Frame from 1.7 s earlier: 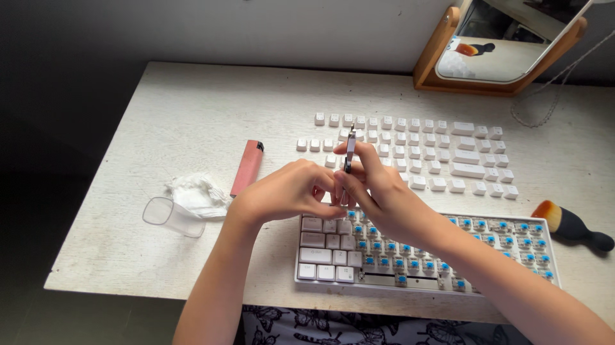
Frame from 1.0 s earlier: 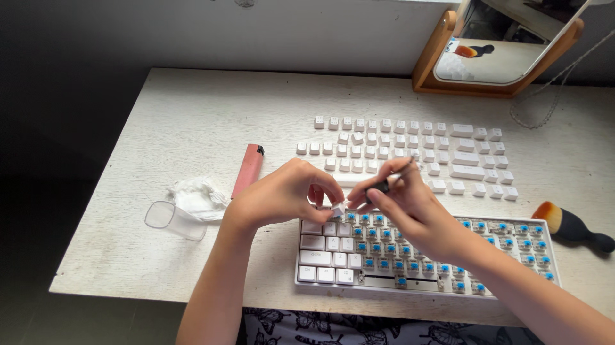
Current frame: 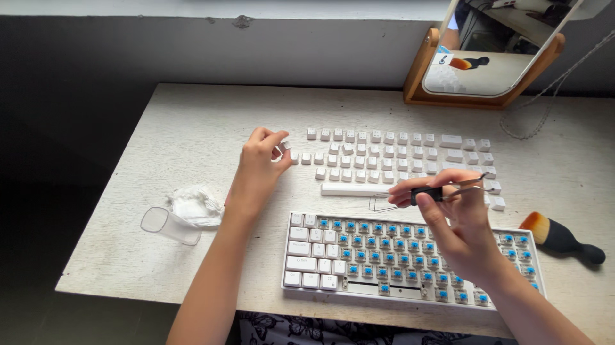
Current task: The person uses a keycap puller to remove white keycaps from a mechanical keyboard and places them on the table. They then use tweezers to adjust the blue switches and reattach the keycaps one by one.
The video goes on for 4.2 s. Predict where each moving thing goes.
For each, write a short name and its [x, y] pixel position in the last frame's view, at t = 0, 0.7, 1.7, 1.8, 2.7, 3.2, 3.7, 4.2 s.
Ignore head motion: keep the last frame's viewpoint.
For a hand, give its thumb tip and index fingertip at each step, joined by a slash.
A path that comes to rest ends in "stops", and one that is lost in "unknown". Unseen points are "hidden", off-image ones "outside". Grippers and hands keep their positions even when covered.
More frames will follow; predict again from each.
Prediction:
black-handled wire keycap puller: [427, 196] [433, 196] [427, 213] [427, 213] [411, 240] [412, 226] [368, 220] [327, 216]
small white keycap: [284, 145] [289, 117] [302, 130] [302, 130] [305, 123] [305, 134] stops
left hand: [291, 155]/[289, 136] [293, 124]/[289, 112] [304, 131]/[306, 126] [305, 131]/[305, 124] [305, 122]/[308, 115] [303, 124]/[299, 120] [308, 233]/[317, 213] [308, 235]/[315, 216]
right hand: [419, 201]/[431, 186] [425, 202]/[437, 188] [421, 214]/[429, 200] [420, 213]/[429, 199] [402, 239]/[415, 225] [406, 238]/[413, 223] [363, 227]/[367, 215] [327, 228]/[323, 190]

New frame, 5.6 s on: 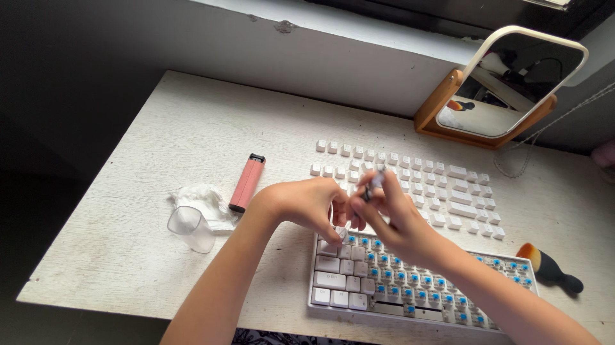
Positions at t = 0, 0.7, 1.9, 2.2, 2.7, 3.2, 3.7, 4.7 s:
black-handled wire keycap puller: [372, 188] [391, 230] [440, 214] [441, 218] [438, 228] [421, 240] [359, 221] [353, 182]
small white keycap: [340, 233] [353, 236] [401, 212] [339, 147] [303, 134] [304, 137] stops
left hand: [334, 245]/[331, 229] [347, 246]/[349, 235] [399, 220]/[402, 208] [344, 150]/[344, 139] [304, 136]/[305, 127] [326, 143]/[323, 141] [353, 174]/[332, 214] [333, 203]/[328, 219]
right hand: [359, 206]/[361, 189] [392, 237]/[395, 230] [449, 218]/[454, 207] [448, 222]/[453, 210] [446, 231]/[453, 218] [415, 250]/[433, 234] [359, 227]/[361, 199] [342, 200]/[336, 183]

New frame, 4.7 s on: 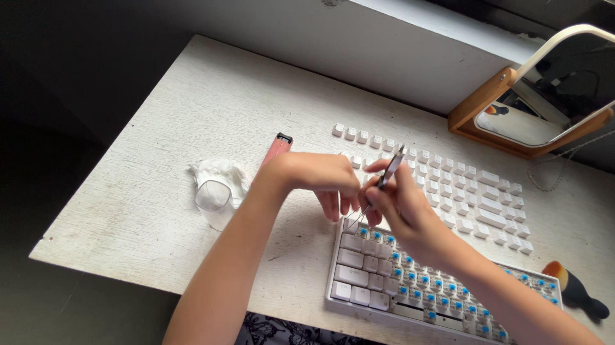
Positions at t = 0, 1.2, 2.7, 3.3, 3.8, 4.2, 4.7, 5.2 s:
black-handled wire keycap puller: [386, 177] [455, 234] [468, 233] [473, 236] [471, 254] [421, 257] [427, 249] [409, 255]
small white keycap: [351, 226] [394, 227] [313, 119] [317, 120] [323, 126] stops
left hand: [362, 198]/[351, 213] [388, 233]/[392, 217] [310, 114]/[312, 112] [314, 120]/[314, 112] [321, 124]/[323, 99] [373, 203]/[379, 198] [360, 253]/[363, 238] [356, 253]/[365, 238]
right hand: [373, 195]/[368, 177] [457, 244]/[467, 232] [473, 238]/[472, 224] [478, 242]/[480, 226] [469, 262]/[483, 242] [418, 268]/[442, 240] [423, 253]/[440, 234] [403, 264]/[431, 232]

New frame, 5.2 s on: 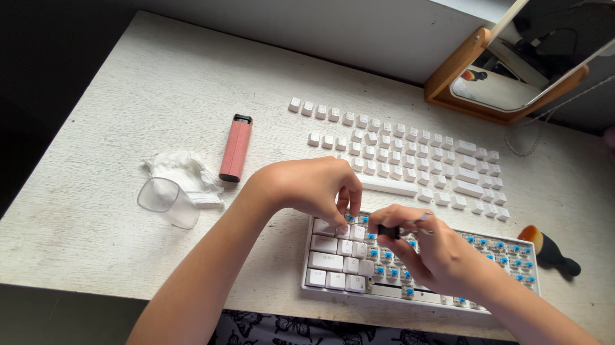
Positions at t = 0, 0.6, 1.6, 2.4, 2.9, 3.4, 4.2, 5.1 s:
black-handled wire keycap puller: [390, 231] [392, 183] [393, 180] [419, 218] [454, 230] [473, 228] [449, 262] [475, 255]
small white keycap: [358, 233] [358, 233] [358, 233] [371, 221] [385, 214] [401, 204] [387, 220] [328, 121]
left hand: [338, 234]/[347, 218] [349, 244]/[350, 229] [347, 241]/[343, 225] [358, 239]/[359, 219] [390, 229]/[395, 211] [398, 215]/[407, 199] [394, 226]/[403, 220] [333, 129]/[331, 116]
right hand: [386, 241]/[410, 207] [381, 201]/[378, 175] [380, 193]/[379, 163] [412, 226]/[427, 210] [453, 239]/[468, 233] [473, 236]/[493, 229] [435, 269]/[454, 272] [470, 263]/[495, 257]

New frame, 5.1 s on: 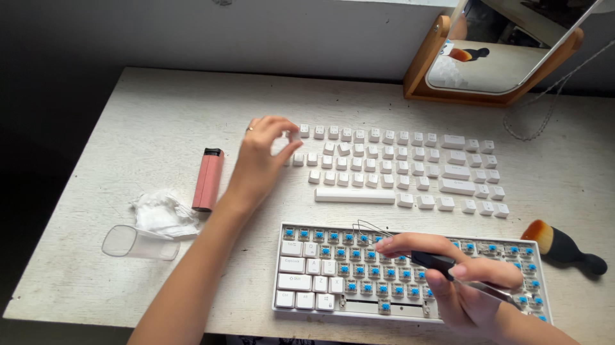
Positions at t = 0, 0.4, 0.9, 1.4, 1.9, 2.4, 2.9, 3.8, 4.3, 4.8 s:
black-handled wire keycap puller: [433, 263] [437, 274] [411, 322] [410, 322] [406, 324] [401, 321] [403, 318] [403, 322] [423, 319] [442, 295]
small white keycap: [294, 137] [295, 138] [271, 141] [293, 159] [293, 159] [293, 159] [293, 159] [295, 145] stops
small white keycap: [286, 160] [286, 160] [286, 160] [286, 160] [279, 144] [308, 143] stops
left hand: [300, 144]/[297, 131] [297, 144]/[294, 136] [275, 149]/[269, 140] [274, 174]/[272, 147] [281, 152]/[278, 140] [311, 147]/[309, 138] [293, 147]/[297, 143] [294, 146]/[295, 141] [293, 168]/[287, 155] [302, 178]/[288, 163]
right hand: [431, 272]/[451, 265] [427, 282]/[445, 275] [406, 319]/[386, 290] [403, 319]/[384, 289] [401, 325]/[381, 292] [398, 316]/[380, 291] [396, 317]/[378, 289] [399, 324]/[380, 290] [415, 317]/[397, 282] [437, 302]/[449, 288]

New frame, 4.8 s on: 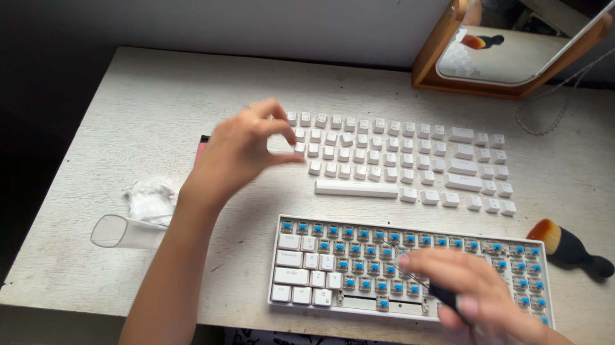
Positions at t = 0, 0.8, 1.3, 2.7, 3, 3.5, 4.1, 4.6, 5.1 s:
black-handled wire keycap puller: [446, 297] [341, 232] [346, 210] [341, 186] [343, 164] [392, 209] [437, 266] [428, 277] [426, 282]
small white keycap: [309, 243] [309, 243] [309, 243] [309, 243] [304, 230] [299, 228] [288, 182] [280, 148] [285, 149]
left hand: [304, 169]/[290, 152] [304, 253]/[308, 229] [306, 258]/[309, 232] [310, 261]/[308, 232] [309, 253]/[312, 229] [306, 244]/[317, 227] [274, 157]/[271, 159] [280, 153]/[286, 131] [278, 150]/[276, 143]
right hand: [440, 304]/[455, 291] [333, 239]/[371, 209] [330, 222]/[339, 215] [323, 207]/[328, 202] [327, 171]/[330, 171] [383, 216]/[381, 205] [427, 267]/[442, 259] [416, 281]/[429, 264] [410, 282]/[425, 269]

